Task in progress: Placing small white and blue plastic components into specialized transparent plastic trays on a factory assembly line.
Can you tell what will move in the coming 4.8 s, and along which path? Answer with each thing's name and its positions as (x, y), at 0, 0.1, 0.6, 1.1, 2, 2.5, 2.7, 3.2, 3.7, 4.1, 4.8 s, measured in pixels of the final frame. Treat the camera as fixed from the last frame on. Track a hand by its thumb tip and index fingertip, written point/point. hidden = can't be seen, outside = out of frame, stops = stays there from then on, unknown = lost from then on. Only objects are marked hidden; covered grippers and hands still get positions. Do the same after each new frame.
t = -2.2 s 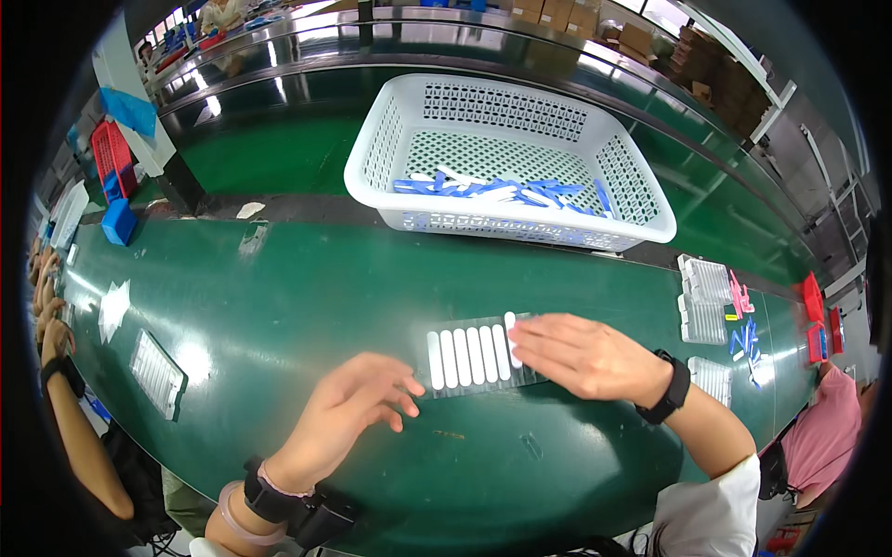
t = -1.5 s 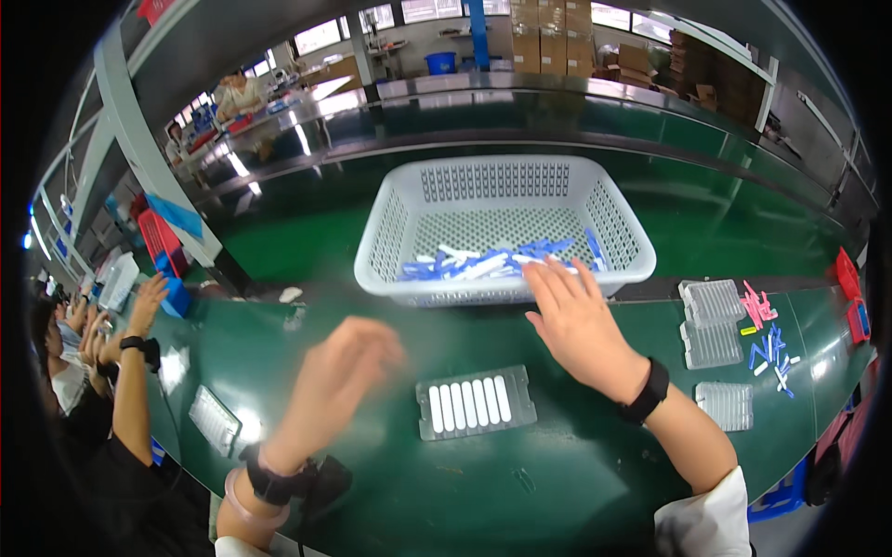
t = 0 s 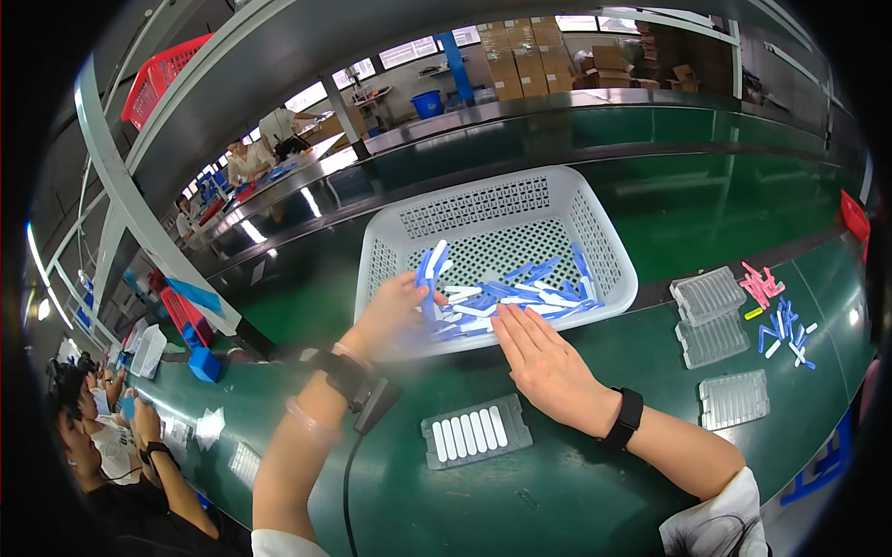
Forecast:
clear slotted plastic tray: (475, 432) (475, 432) (475, 432) (475, 432) (475, 432) (475, 432) (473, 431) (276, 406) (251, 408) stops
clear slotted plastic tray: (245, 464) (245, 464) (245, 464) (245, 464) (245, 464) (245, 464) (245, 464) (245, 464) (323, 450) (457, 441) (457, 441)
bunch of blue and white plastic pieces: (431, 276) (432, 277) (485, 326) (476, 482) (450, 485) (451, 491) (446, 493) (499, 556) (468, 542) (435, 476) (417, 474)
left hand: (427, 287)/(435, 284) (426, 284)/(436, 282) (473, 335)/(490, 337) (472, 478)/(501, 464) (446, 493)/(461, 496) (450, 491)/(466, 493) (447, 492)/(463, 495) outside (460, 551)/outside (434, 481)/(452, 477) (418, 473)/(439, 471)
right hand: (523, 360)/(505, 319) (522, 358)/(504, 318) (514, 336)/(523, 264) (451, 436)/(431, 439) (475, 453)/(472, 450) (555, 457)/(519, 441) (537, 443)/(511, 385) (284, 445)/(266, 396) (376, 465)/(326, 405) (468, 475)/(461, 433) (446, 502)/(436, 492)

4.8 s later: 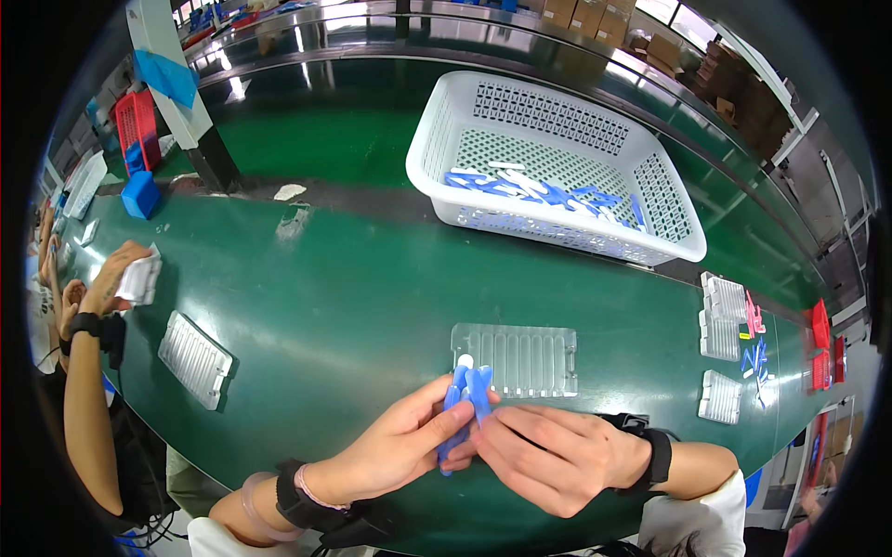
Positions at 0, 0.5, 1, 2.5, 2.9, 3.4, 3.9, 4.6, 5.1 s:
bunch of blue and white plastic pieces: (466, 404) (454, 406) (434, 406) (450, 399) (453, 404) (442, 404) stops
left hand: (469, 404)/(495, 402) (458, 418)/(469, 413) (447, 407)/(464, 404) (454, 413)/(470, 396) (459, 416)/(475, 398) (458, 412)/(474, 399) (458, 417)/(470, 404) (453, 412)/(469, 399) (460, 417)/(472, 396)
right hand: (503, 446)/(501, 434) (548, 403)/(537, 334) (509, 343)/(512, 336) (507, 377)/(511, 327) (505, 387)/(495, 368) (512, 356)/(505, 349) (518, 367)/(516, 323) (533, 356)/(540, 323) (538, 343)/(535, 340)

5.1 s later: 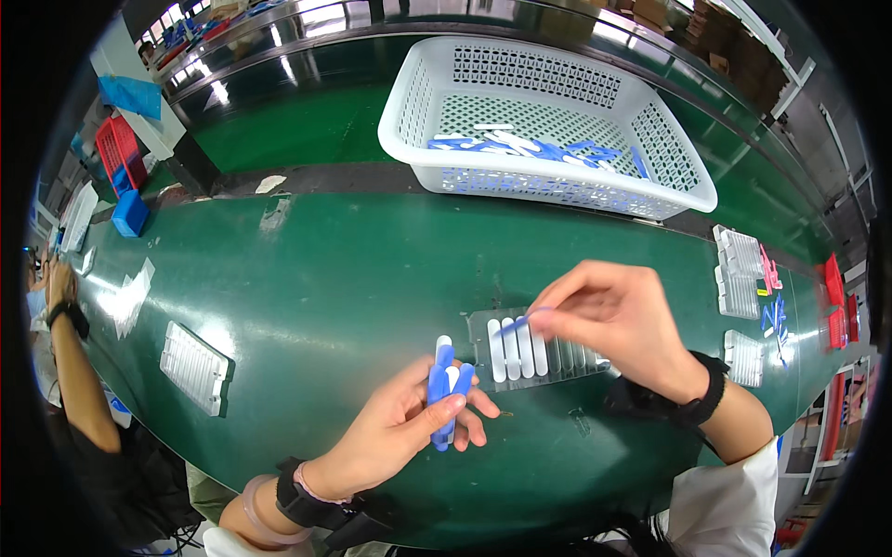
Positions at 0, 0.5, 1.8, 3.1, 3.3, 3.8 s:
bunch of blue and white plastic pieces: (446, 389) (451, 391) (465, 402) (458, 403) (464, 405) (451, 390)
left hand: (463, 401)/(476, 376) (460, 400)/(477, 383) (470, 416)/(489, 401) (462, 399)/(478, 403) (467, 408)/(484, 410) (458, 396)/(463, 408)
right hand: (543, 312)/(541, 309) (555, 405)/(550, 369) (510, 393)/(515, 349) (554, 370)/(549, 316) (508, 403)/(495, 372) (510, 429)/(499, 398)

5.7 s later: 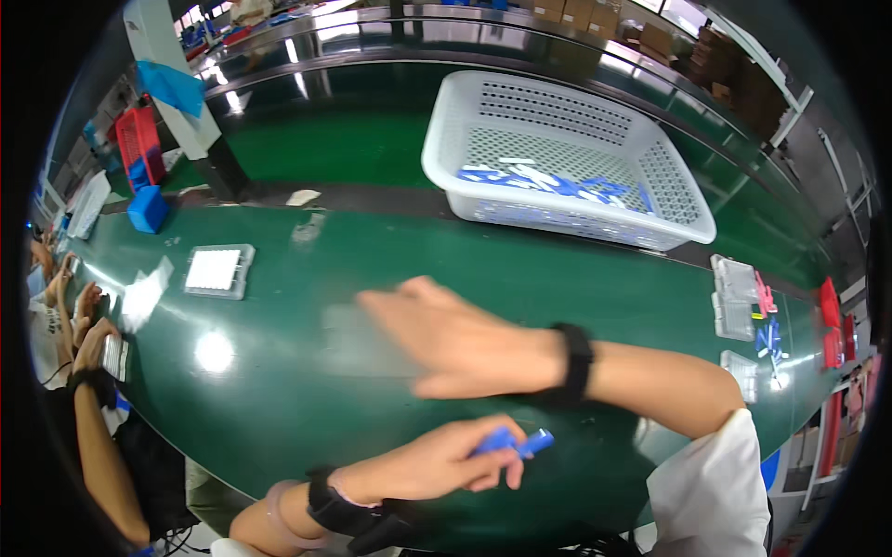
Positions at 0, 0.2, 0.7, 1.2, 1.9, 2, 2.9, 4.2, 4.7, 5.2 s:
clear slotted plastic tray: (371, 341) (545, 351) (555, 347) stops
bunch of blue and white plastic pieces: (511, 444) (494, 423) (477, 420) (480, 402) (474, 406) (466, 402) (463, 404) (488, 419) (477, 409) (476, 410)
left hand: (512, 464)/(521, 460) (503, 434)/(512, 432) (500, 426)/(514, 415) (489, 412)/(502, 400) (490, 411)/(507, 401) (486, 404)/(500, 393) (483, 404)/(491, 395) (497, 422)/(512, 408) (487, 411)/(499, 395) (487, 414)/(500, 396)
right hand: (418, 373)/(370, 300) (586, 386)/(555, 315) (543, 375)/(540, 370) (525, 321)/(531, 298) (530, 404)/(514, 386) (537, 339)/(535, 338) (557, 312)/(559, 303) (528, 409)/(513, 388) (574, 316)/(575, 296) (553, 414)/(544, 375)

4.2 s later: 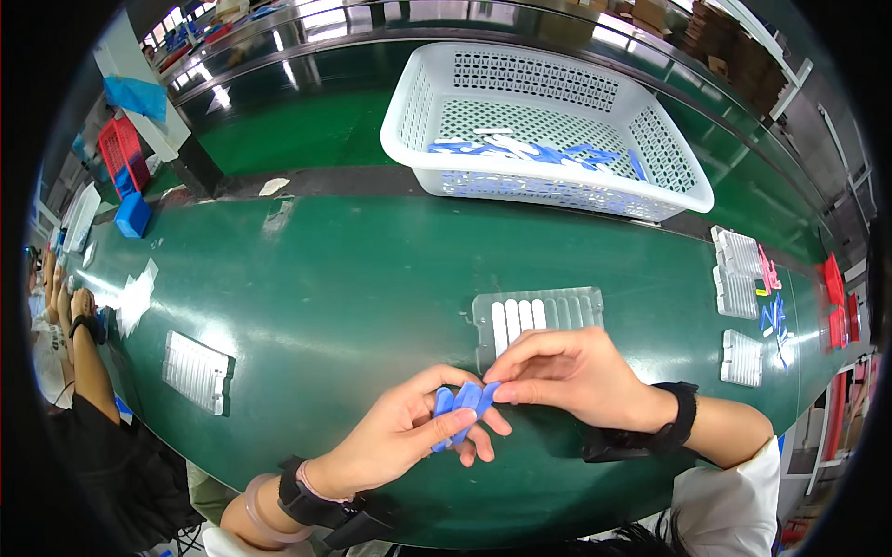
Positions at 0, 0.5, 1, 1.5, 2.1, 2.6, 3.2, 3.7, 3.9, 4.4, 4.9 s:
clear slotted plastic tray: (538, 323) (538, 323) (538, 323) (538, 323) (538, 323) (538, 323) (538, 323) (538, 323) (538, 323) (259, 268) (208, 263)
clear slotted plastic tray: (197, 372) (197, 372) (197, 372) (197, 372) (197, 372) (197, 372) (197, 372) (197, 372) (197, 372) (197, 372) (229, 364)
bunch of blue and white plastic pieces: (461, 405) (451, 394) (450, 395) (443, 399) (454, 396) (452, 405) (468, 409) (452, 397) (465, 405) (493, 433) (486, 456)
left hand: (469, 408)/(488, 393) (461, 397)/(475, 379) (460, 400)/(477, 380) (466, 403)/(478, 383) (460, 398)/(475, 388) (468, 413)/(483, 392) (473, 415)/(484, 398) (466, 410)/(473, 359) (470, 417)/(485, 371) (493, 446)/(516, 428) (491, 463)/(508, 456)
right hand: (504, 395)/(487, 373) (559, 293)/(560, 272) (537, 399)/(524, 357) (551, 328)/(548, 312) (584, 378)/(568, 343) (548, 342)/(542, 333) (516, 399)/(520, 366) (597, 363)/(596, 343) (611, 364)/(606, 304) (305, 283)/(290, 207) (262, 387)/(214, 316)

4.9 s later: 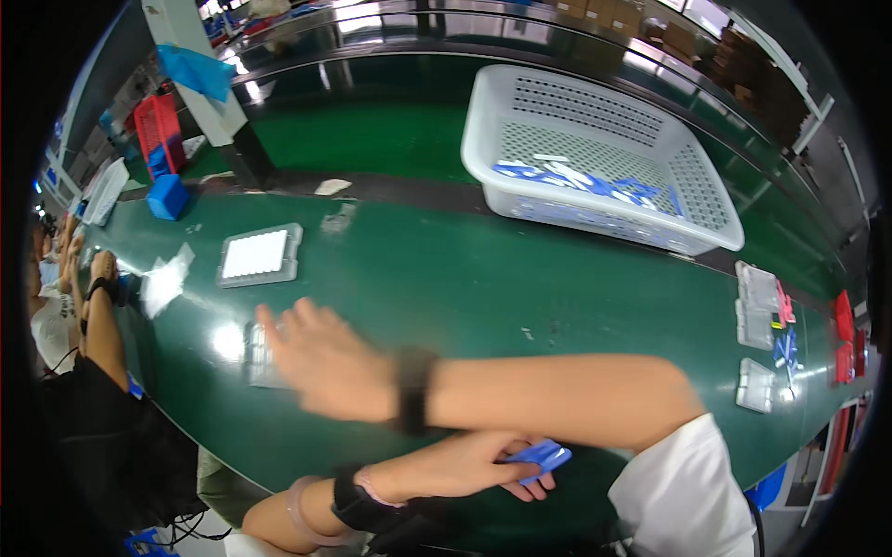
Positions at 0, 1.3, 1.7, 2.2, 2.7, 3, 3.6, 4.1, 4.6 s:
clear slotted plastic tray: (283, 356) (575, 349) (575, 349) (575, 349) (575, 349) (575, 349) (563, 350) (577, 347) (577, 347)
bunch of blue and white plastic pieces: (538, 460) (527, 382) (511, 367) (498, 357) (522, 376) hidden hidden hidden hidden
left hand: (544, 466)/(556, 461) (526, 387)/(536, 378) (507, 363)/(519, 358) (506, 365)/(524, 361) (517, 387)/(530, 391) (515, 380)/(537, 393) (500, 367)/(528, 395) (529, 363)/(542, 360) (554, 218)/(559, 181)
right hand: (312, 383)/(271, 307) (553, 385)/(538, 359) (556, 333)/(559, 302) (562, 323)/(557, 316) (554, 389)/(537, 340) (575, 324)/(575, 318) (572, 339)/(593, 284) (659, 251)/(661, 217) (643, 288)/(643, 254)

